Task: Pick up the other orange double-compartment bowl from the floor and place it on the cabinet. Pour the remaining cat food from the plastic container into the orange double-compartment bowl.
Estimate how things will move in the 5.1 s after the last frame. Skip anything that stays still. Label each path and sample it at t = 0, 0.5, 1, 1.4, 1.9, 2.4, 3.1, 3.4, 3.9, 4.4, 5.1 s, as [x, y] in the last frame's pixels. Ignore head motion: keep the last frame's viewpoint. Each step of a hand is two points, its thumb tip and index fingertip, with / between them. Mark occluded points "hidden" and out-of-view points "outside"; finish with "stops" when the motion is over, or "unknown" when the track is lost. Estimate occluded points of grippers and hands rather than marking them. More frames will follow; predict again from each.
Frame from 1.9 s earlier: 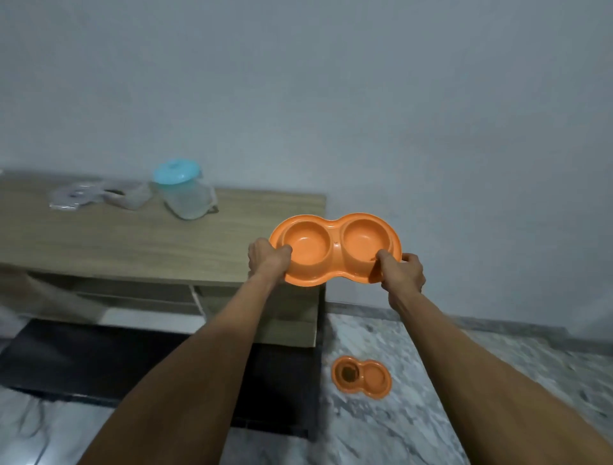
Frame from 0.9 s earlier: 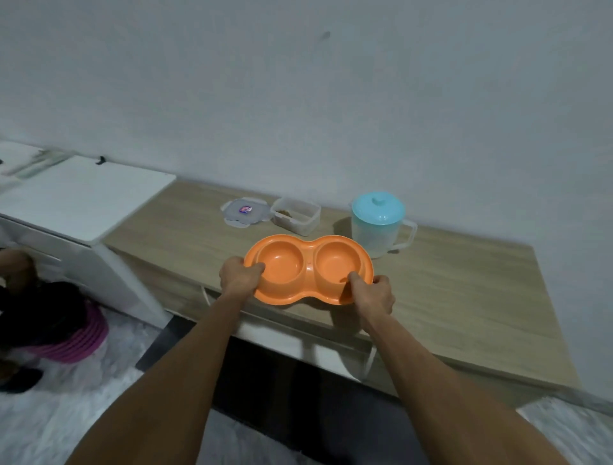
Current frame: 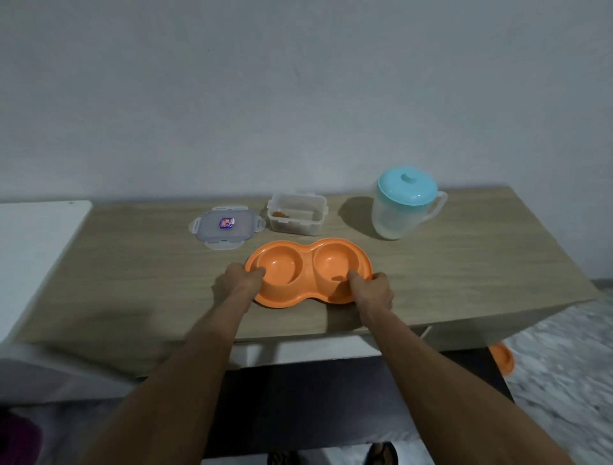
clear plastic food container: [297, 214] [297, 214] [297, 214] [299, 213] [304, 205] [296, 228] [287, 235] [286, 235] [283, 236] [281, 236] [288, 210]
left hand: [265, 266]/[255, 277] [263, 267]/[252, 270] [288, 301]/[256, 265] [285, 301]/[251, 262] stops
right hand: [352, 270]/[368, 278] [350, 271]/[365, 281] [327, 210]/[334, 223] [320, 212]/[326, 218] [327, 209]/[331, 210] [319, 237]/[329, 236] [307, 253]/[316, 249] [306, 254]/[315, 250] [302, 258]/[313, 254] [299, 258]/[311, 255] [310, 209]/[320, 213]

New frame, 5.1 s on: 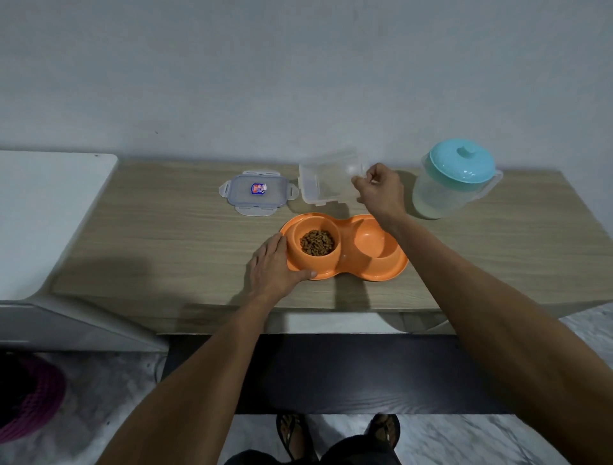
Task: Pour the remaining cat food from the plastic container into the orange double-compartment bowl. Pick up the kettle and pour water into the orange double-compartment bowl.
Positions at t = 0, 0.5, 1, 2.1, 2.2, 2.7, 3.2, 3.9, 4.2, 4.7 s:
translucent water pitcher with blue lid: [454, 177] [454, 177] [454, 177] [448, 179] [449, 179] [445, 193] [434, 211] stops
left hand: [316, 272]/[284, 233] [316, 271]/[283, 231] [322, 270]/[285, 224] [385, 264]/[349, 225] [385, 264]/[349, 224] [384, 265]/[349, 224] [380, 268]/[348, 224] [373, 268]/[350, 222] stops
right hand: [356, 178]/[368, 183] [355, 176]/[361, 179] [375, 181]/[370, 184] [503, 166]/[479, 177] [499, 164]/[480, 177] [485, 173]/[497, 187] [471, 178]/[484, 198] [459, 178]/[471, 193] stops

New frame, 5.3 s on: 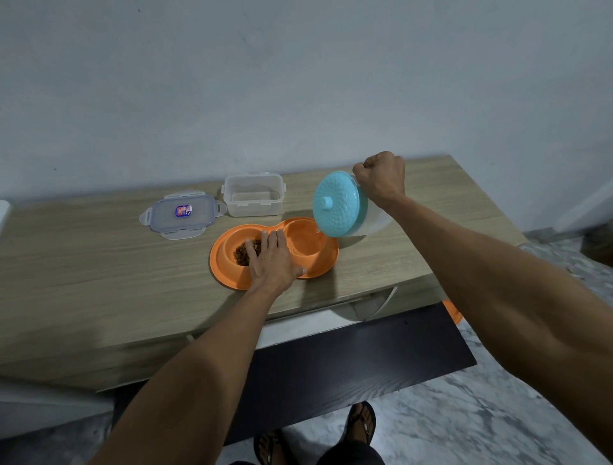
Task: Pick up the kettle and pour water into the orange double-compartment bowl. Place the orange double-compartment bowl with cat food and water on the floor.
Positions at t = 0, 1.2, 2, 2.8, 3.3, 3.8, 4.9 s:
translucent water pitcher with blue lid: [351, 205] [349, 204] [350, 203] [350, 202] [349, 199] [341, 174] [330, 174]
left hand: [307, 267]/[278, 227] [305, 267]/[278, 227] [305, 268]/[278, 227] [305, 267]/[278, 227] [305, 267]/[278, 228] [304, 266]/[278, 226] [234, 246]/[193, 251]
right hand: [367, 169]/[375, 180] [366, 165]/[372, 179] [368, 165]/[375, 179] [366, 164]/[375, 176] [370, 167]/[379, 175] [365, 162]/[377, 161] [352, 204]/[355, 220]

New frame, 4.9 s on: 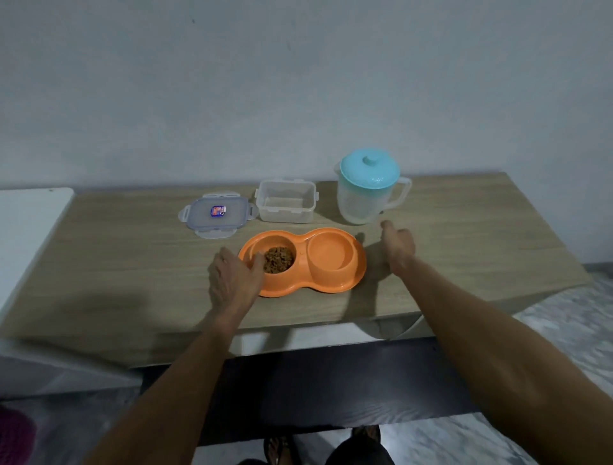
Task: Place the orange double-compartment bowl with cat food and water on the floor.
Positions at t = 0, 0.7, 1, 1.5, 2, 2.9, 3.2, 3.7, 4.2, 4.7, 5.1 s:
orange double-compartment pet bowl: [302, 261] [310, 268] [355, 275] [537, 327] outside outside outside [556, 322] [525, 336] [521, 338] [520, 339]
left hand: [261, 252]/[222, 252] [268, 262]/[253, 273] [313, 268]/[299, 274] [502, 317]/[471, 324] outside outside outside [552, 322]/[546, 325] [521, 336]/[511, 338] [516, 338]/[507, 339] [539, 328]/[525, 336]
right hand: [385, 220]/[388, 237] [358, 263]/[368, 265] [409, 275]/[420, 278] outside outside outside outside [594, 324]/[593, 319] [561, 339]/[562, 334] [557, 341]/[559, 336] [574, 330]/[576, 328]

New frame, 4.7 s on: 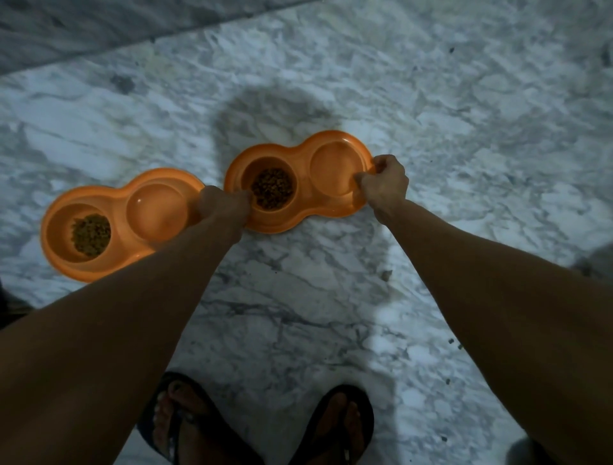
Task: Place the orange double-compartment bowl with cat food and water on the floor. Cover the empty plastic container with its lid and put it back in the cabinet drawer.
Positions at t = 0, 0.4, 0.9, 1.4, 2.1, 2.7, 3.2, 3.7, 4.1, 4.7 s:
orange double-compartment pet bowl: [300, 181] [292, 197] stops
left hand: [252, 193]/[237, 199] [237, 164]/[217, 196] unknown
right hand: [359, 177]/[371, 161] [367, 144]/[389, 132] unknown

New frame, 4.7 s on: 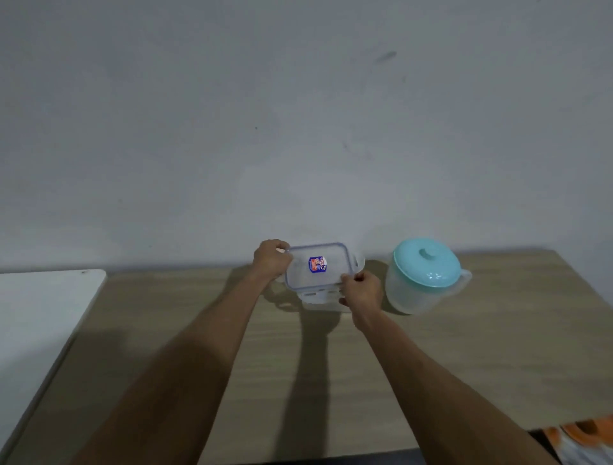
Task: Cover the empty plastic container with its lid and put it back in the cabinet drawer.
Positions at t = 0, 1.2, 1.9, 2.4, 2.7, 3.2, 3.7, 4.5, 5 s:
clear plastic food container: [324, 296] [324, 296] [324, 296] [324, 296] [328, 293] [327, 292] [320, 311] outside outside
clear clip-on lid with blue rim and sticker: [318, 266] [325, 280] [323, 280] [329, 278] [329, 278] [329, 278] [321, 297] outside outside
left hand: [289, 256]/[289, 249] [302, 276]/[285, 268] [301, 276]/[283, 269] [302, 277]/[283, 274] [300, 277]/[287, 281] [297, 277]/[290, 284] [287, 300]/[288, 310] outside outside
right hand: [342, 277]/[344, 284] [313, 308]/[319, 257] [322, 309]/[317, 257] [336, 290]/[358, 274] [339, 289]/[356, 280] [338, 287]/[352, 283] [331, 307]/[348, 302] outside outside

